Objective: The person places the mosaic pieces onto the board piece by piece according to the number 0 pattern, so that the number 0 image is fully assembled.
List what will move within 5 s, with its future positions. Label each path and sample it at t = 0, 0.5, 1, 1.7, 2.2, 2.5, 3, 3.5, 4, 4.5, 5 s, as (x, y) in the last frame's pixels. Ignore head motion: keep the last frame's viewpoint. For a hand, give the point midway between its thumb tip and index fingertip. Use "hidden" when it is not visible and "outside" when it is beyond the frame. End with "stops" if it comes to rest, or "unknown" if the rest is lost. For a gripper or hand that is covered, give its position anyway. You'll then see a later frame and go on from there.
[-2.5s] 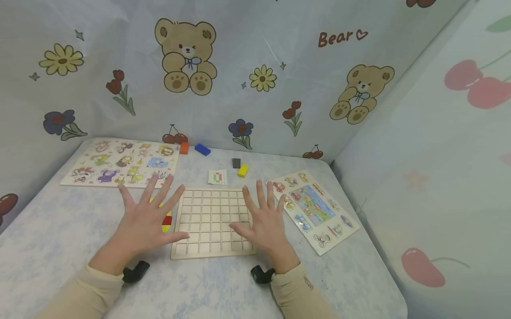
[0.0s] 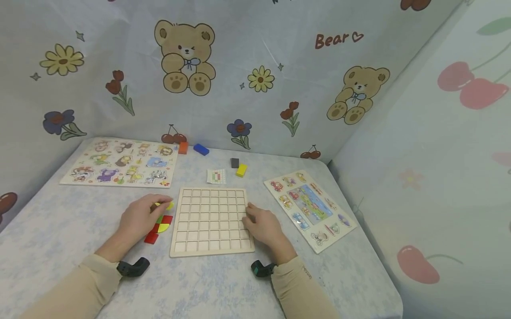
yellow quarter-circle tile: (170, 206) (187, 202) (204, 200) stops
left hand: (172, 204) (190, 196) (210, 195) (210, 200) (175, 191) (160, 208) (171, 218) (170, 220) (170, 220) (170, 221) (169, 217)

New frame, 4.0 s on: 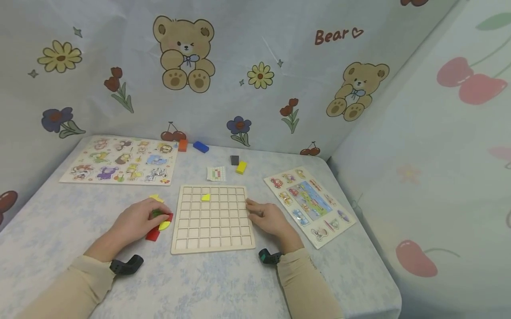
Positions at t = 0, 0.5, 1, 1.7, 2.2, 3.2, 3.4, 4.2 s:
red square tile: (169, 217) (169, 216) (168, 215) (188, 193) (214, 195) stops
left hand: (171, 217) (172, 218) (170, 214) (190, 191) (217, 192) (218, 198) (210, 196) (170, 223)

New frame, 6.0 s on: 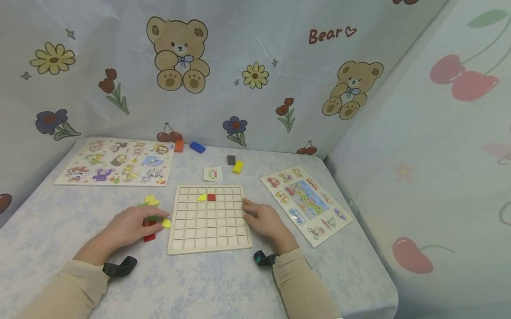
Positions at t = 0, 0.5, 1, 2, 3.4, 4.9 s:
yellow quarter-circle tile: (166, 223) (165, 219) (177, 209) (221, 198) stops
left hand: (168, 223) (166, 219) (176, 210) (224, 196) (149, 193) (143, 209)

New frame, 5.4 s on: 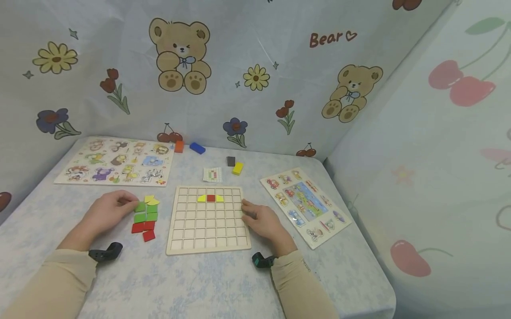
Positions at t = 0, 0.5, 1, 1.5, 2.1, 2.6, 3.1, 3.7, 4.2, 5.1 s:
green square tile: (141, 207) (144, 197) (179, 194) (199, 204) stops
green square tile: (140, 217) (140, 217) (140, 217) (140, 217) (140, 217) (140, 217) (140, 217) (142, 218) (141, 216) (182, 206)
left hand: (140, 204) (143, 194) (179, 192) (200, 200) (202, 205) (186, 207) (134, 210) (142, 221) (142, 221) (183, 204)

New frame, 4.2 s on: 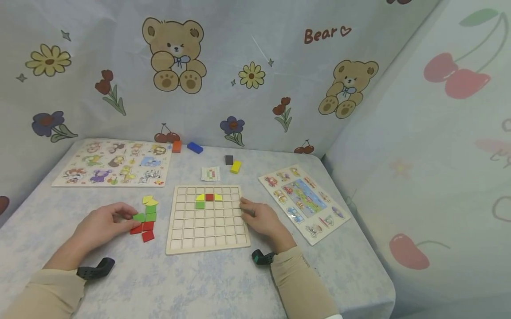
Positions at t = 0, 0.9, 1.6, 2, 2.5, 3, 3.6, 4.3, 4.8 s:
green square tile: (139, 217) (180, 206) (200, 213) stops
green square tile: (151, 209) (151, 209) (151, 209) (151, 209) (151, 209) (151, 208) (148, 207) (166, 208) (198, 224)
left hand: (140, 221) (181, 204) (200, 212) (163, 199) (153, 212) (153, 213) (148, 212) (165, 213) (198, 230)

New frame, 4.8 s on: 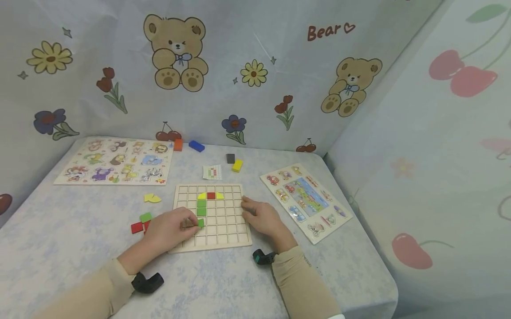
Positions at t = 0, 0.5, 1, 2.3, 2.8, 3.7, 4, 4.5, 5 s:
yellow quarter-circle tile: (155, 199) (155, 199) (155, 199) (158, 202) (158, 204) (197, 232) (201, 231) stops
left hand: (200, 229) (201, 227) (197, 225) (162, 207) (160, 207) (201, 237) (203, 235) (204, 234) (200, 231)

